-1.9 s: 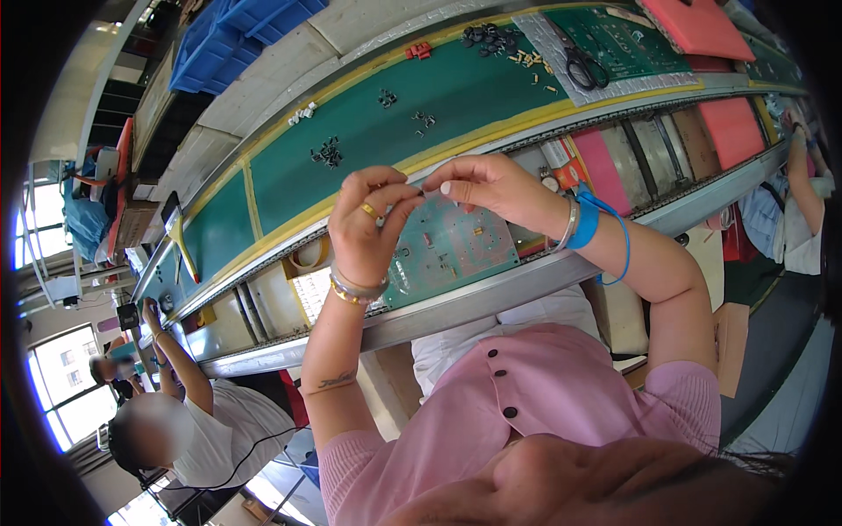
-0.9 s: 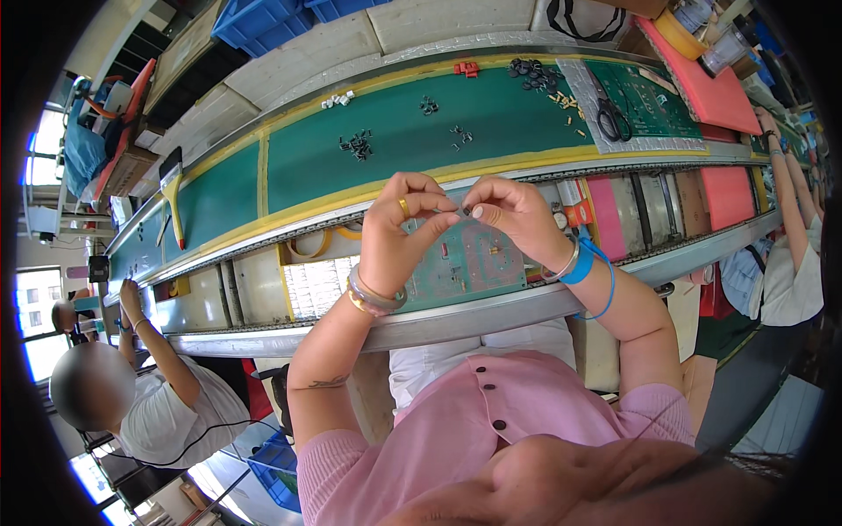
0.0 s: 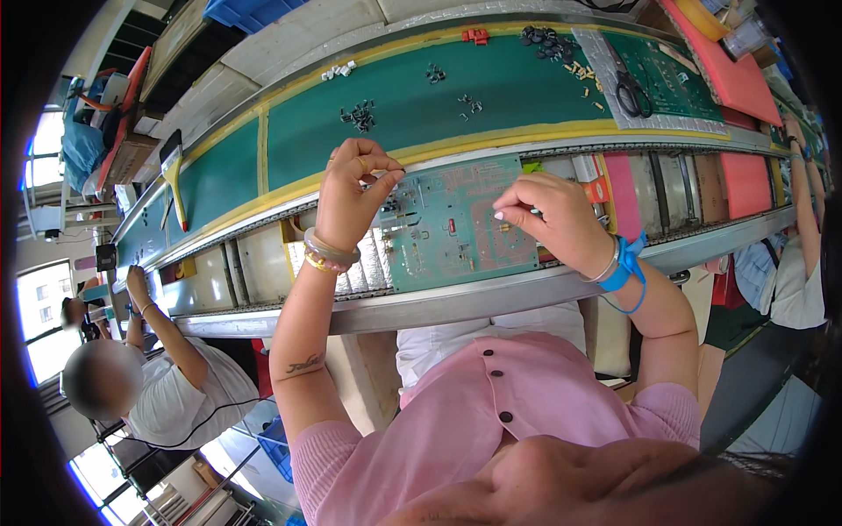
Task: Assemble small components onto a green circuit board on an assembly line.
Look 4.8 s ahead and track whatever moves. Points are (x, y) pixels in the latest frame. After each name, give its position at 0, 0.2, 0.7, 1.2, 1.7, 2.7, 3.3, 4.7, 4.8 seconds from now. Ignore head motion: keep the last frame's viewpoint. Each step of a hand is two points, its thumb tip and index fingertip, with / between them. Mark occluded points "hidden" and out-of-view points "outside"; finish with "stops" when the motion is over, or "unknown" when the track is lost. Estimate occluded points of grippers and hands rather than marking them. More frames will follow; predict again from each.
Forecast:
left hand: (401, 178)/(400, 169) (403, 185)/(401, 176) (403, 185)/(406, 179) (402, 182)/(402, 180) (506, 64)/(502, 52) (542, 60)/(527, 48) (519, 37)/(525, 34) (462, 186)/(463, 175) (462, 187)/(464, 177)
right hand: (502, 218)/(507, 203) (497, 218)/(516, 217) (496, 211)/(516, 212) (493, 215)/(514, 213) (562, 70)/(559, 64) (557, 113)/(558, 103) (538, 132)/(538, 124) (502, 164)/(505, 156) (503, 164)/(506, 155)

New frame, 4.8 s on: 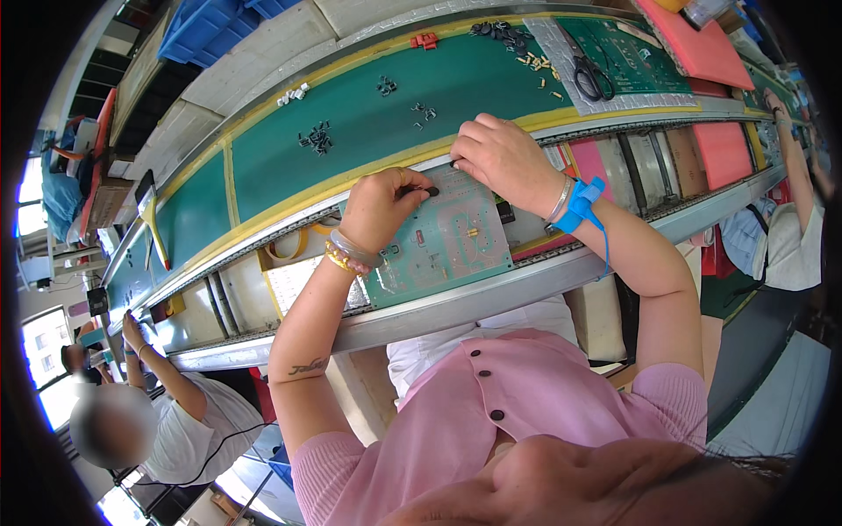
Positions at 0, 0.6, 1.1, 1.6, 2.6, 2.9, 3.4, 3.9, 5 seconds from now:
black oval component: (433, 191) (446, 177) (462, 165) (458, 168) stops
black oval component: hidden hidden (426, 186) (433, 185) (443, 175) stops
small black capacitor: hidden hidden hidden hidden hidden hidden hidden (384, 223) (406, 327)
left hand: (425, 197)/(426, 186) (440, 186)/(438, 179) (422, 194)/(425, 177) (427, 192)/(425, 182) (433, 183)/(433, 178) (428, 181)/(427, 174) (318, 152)/(316, 145) (371, 210)/(386, 208) (403, 328)/(409, 324)
right hand: (463, 168)/(465, 159) (453, 187)/(457, 170) (474, 169)/(476, 163) (469, 174)/(467, 166) (477, 218)/(475, 207) (478, 215)/(474, 206) (474, 205)/(474, 197) (435, 240)/(428, 226) (424, 339)/(408, 326)

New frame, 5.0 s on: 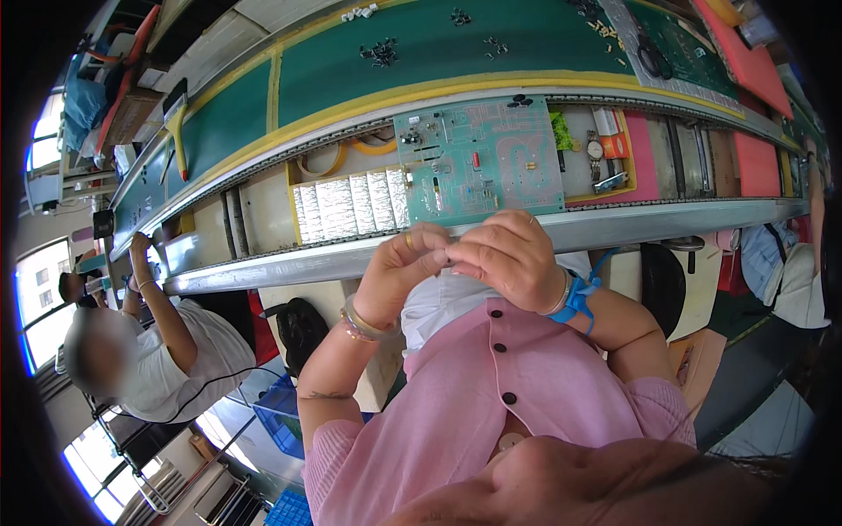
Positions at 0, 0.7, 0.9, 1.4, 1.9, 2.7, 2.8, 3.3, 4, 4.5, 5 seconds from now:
small black capacitor: (449, 252) (436, 205) (439, 205) (439, 207) hidden hidden hidden hidden hidden hidden hidden
small black capacitor: hidden hidden hidden hidden hidden (461, 227) (462, 231) (463, 264) (431, 199) (434, 201) hidden
left hand: (444, 253)/(450, 251) (431, 206)/(431, 198) (434, 209)/(434, 202) (431, 214)/(431, 203) (370, 71)/(367, 61) (450, 227)/(458, 227) (453, 233)/(461, 235) (455, 270)/(460, 264) (424, 203)/(424, 193) (427, 204)/(430, 195) (431, 199)/(427, 184)
right hand: (464, 270)/(454, 248) (480, 249)/(472, 228) (480, 249)/(472, 230) (481, 248)/(474, 234) (485, 251)/(474, 238) (477, 246)/(477, 218) (474, 250)/(473, 223) (476, 275)/(475, 259) (475, 249)/(468, 222) (474, 246)/(469, 226) (478, 245)/(474, 228)

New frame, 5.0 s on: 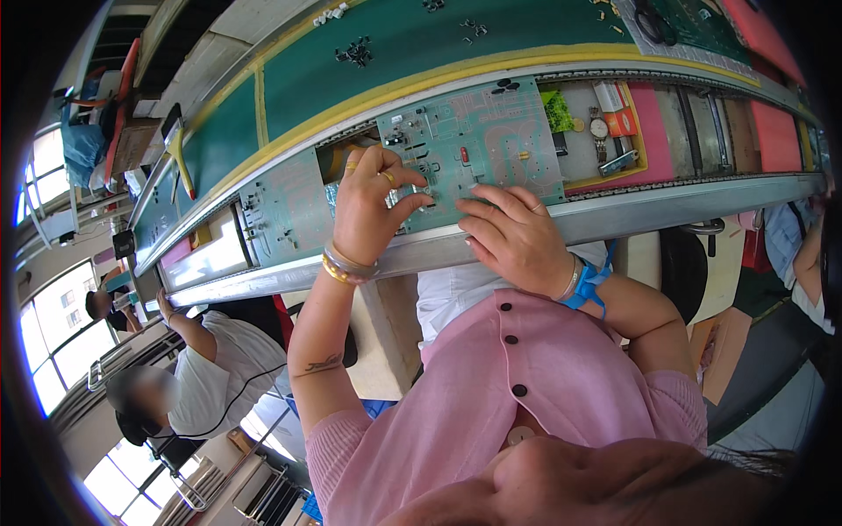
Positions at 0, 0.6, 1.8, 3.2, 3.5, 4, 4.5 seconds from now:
small black capacitor: hidden hidden (484, 237) (418, 186) (420, 186) (427, 191) hidden
left hand: (424, 197)/(417, 182) (355, 70)/(357, 67) (480, 242)/(488, 231) (414, 192)/(410, 182) (414, 192)/(413, 182) (421, 194)/(420, 183) (303, 190)/(284, 175)
right hand: (476, 239)/(469, 223) (479, 237)/(468, 225) (484, 254)/(481, 233) (472, 255)/(457, 213) (470, 255)/(459, 213) (470, 250)/(458, 217) (407, 283)/(383, 238)

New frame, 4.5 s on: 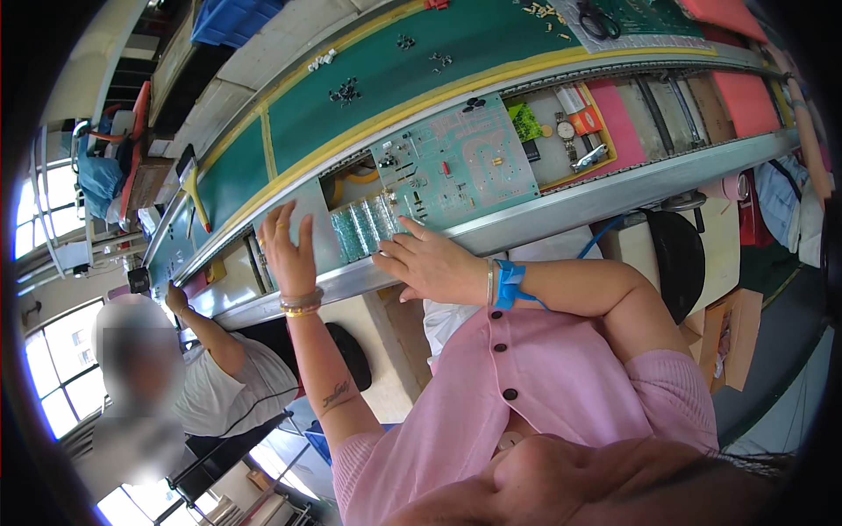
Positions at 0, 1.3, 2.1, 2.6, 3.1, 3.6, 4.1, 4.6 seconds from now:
green circuit board: (295, 237) (452, 172) stops
small white connector: hidden hidden (379, 169) (380, 167) (380, 167) (384, 151) stops
small yellow component: hidden hidden hidden hidden hidden hidden (495, 126) (494, 166)
left hand: (307, 222)/(290, 209) (314, 80)/(308, 75) (375, 175)/(375, 164) (378, 173)/(377, 163) (378, 177)/(375, 167) (381, 158)/(378, 149) (417, 27)/(419, 19) (417, 21)/(420, 14)
right hand: (408, 299)/(382, 258) (558, 44)/(556, 38) (505, 169)/(504, 161) (507, 174)/(498, 170) (549, 27)/(552, 23) (533, 36)/(529, 31) (504, 127)/(499, 118) (503, 165)/(501, 156)

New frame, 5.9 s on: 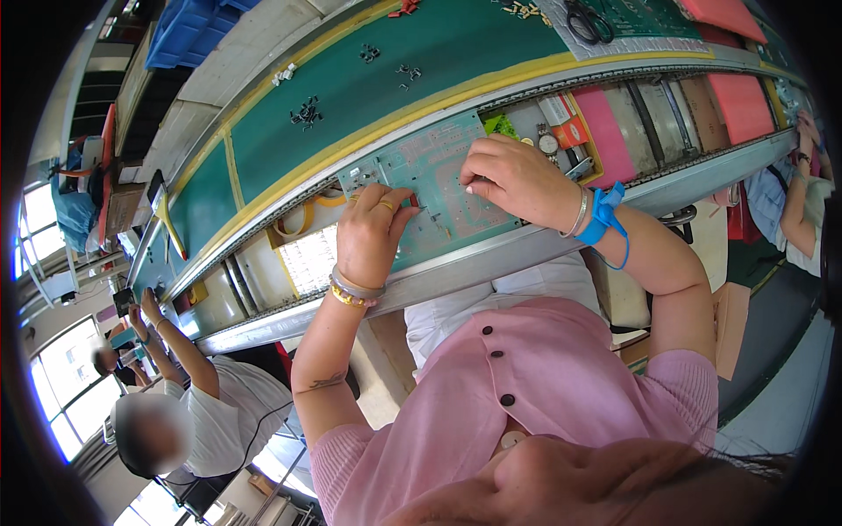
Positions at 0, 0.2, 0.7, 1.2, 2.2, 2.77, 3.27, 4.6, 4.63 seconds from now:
black oval component: hidden hidden hidden hidden hidden (500, 100) (501, 100) (488, 59) (487, 54)
left hand: (415, 212)/(411, 198) (416, 212)/(411, 196) (416, 206)/(410, 182) (402, 96)/(407, 88) (412, 251)/(412, 239) (426, 241)/(422, 234) (423, 236)/(420, 230) (363, 74)/(356, 67) (362, 77)/(355, 69)
right hand: (475, 191)/(474, 183) (475, 191)/(474, 183) (474, 190)/(473, 182) (473, 190)/(472, 182) (505, 7)/(516, 5) (508, 100)/(514, 88) (509, 104)/(515, 91) (494, 75)/(498, 62) (492, 68)/(494, 55)

